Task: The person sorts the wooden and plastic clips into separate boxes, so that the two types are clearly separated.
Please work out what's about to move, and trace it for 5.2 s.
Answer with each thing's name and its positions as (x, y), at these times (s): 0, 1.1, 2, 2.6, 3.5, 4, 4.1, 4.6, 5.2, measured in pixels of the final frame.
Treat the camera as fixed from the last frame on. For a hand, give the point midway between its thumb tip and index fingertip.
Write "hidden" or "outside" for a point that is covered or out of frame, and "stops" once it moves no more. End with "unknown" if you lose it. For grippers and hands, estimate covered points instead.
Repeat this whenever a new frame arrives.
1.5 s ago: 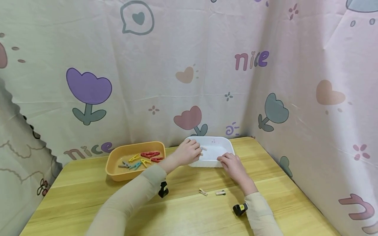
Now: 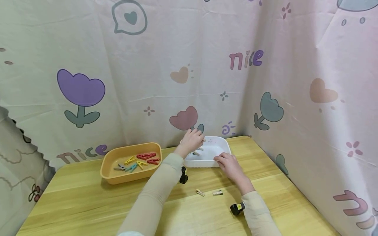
small pale wooden clip: (200, 193) (200, 193) (200, 193) (200, 193) (200, 193) (201, 193) (201, 193) (199, 190) (196, 179)
left hand: (199, 141) (199, 144) (195, 161) (193, 179) (194, 194) (195, 194) (195, 194) (194, 190) (191, 179)

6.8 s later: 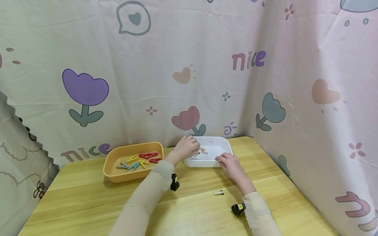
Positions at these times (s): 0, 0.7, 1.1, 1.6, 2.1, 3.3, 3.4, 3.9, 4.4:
left hand: (195, 149) (202, 147) (202, 144) (204, 140) (203, 142) (198, 157) (197, 159) (198, 177) (207, 188)

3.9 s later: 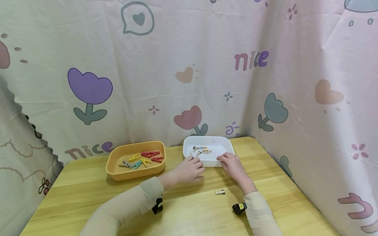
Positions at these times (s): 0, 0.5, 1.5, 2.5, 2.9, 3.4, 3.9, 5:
wooden clip with dark decoration: (220, 192) (220, 192) (220, 192) (204, 185) (200, 178) (198, 166) (199, 155) (198, 145)
left hand: (200, 176) (208, 187) (214, 194) (198, 187) (194, 180) (192, 168) (193, 155) (192, 147)

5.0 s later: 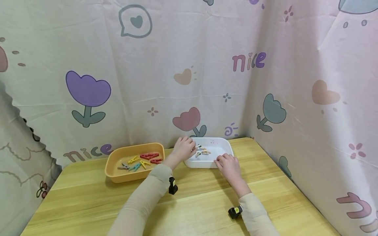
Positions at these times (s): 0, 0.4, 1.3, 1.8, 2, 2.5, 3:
wooden clip with dark decoration: (197, 147) (197, 146) (199, 155) stops
left hand: (191, 148) (191, 148) (190, 147) (185, 146) (182, 145) (170, 146) (149, 146)

